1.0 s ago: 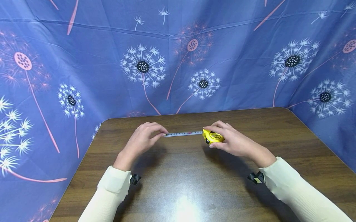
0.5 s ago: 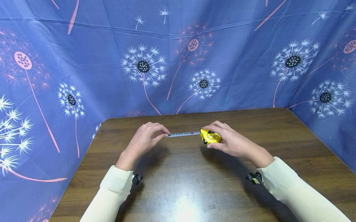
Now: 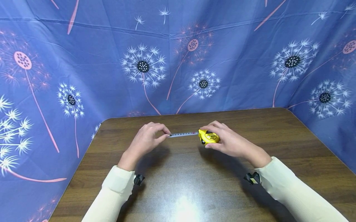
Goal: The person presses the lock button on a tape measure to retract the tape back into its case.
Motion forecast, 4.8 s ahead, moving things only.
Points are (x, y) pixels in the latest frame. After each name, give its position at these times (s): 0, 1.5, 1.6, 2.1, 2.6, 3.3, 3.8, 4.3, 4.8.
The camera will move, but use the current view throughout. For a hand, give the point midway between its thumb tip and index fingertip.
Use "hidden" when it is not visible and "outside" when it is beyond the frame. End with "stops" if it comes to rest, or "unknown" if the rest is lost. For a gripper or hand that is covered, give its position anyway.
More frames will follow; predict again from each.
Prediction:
yellow tape measure: (209, 137) (205, 138) (205, 138) (204, 139) (203, 139) (201, 140) (201, 140) stops
left hand: (172, 136) (177, 136) (177, 136) (180, 137) (182, 137) stops
right hand: (207, 139) (202, 139) (202, 139) (201, 140) (200, 141) (199, 141) (198, 141) stops

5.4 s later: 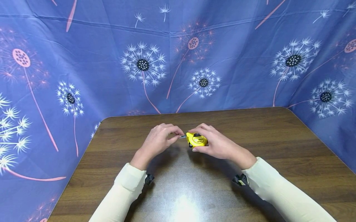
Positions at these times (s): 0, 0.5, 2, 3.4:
yellow tape measure: (197, 140) (196, 141) (197, 141) (229, 151)
left hand: (185, 137) (185, 137) (184, 136) (172, 135)
right hand: (194, 142) (193, 143) (195, 143) (228, 152)

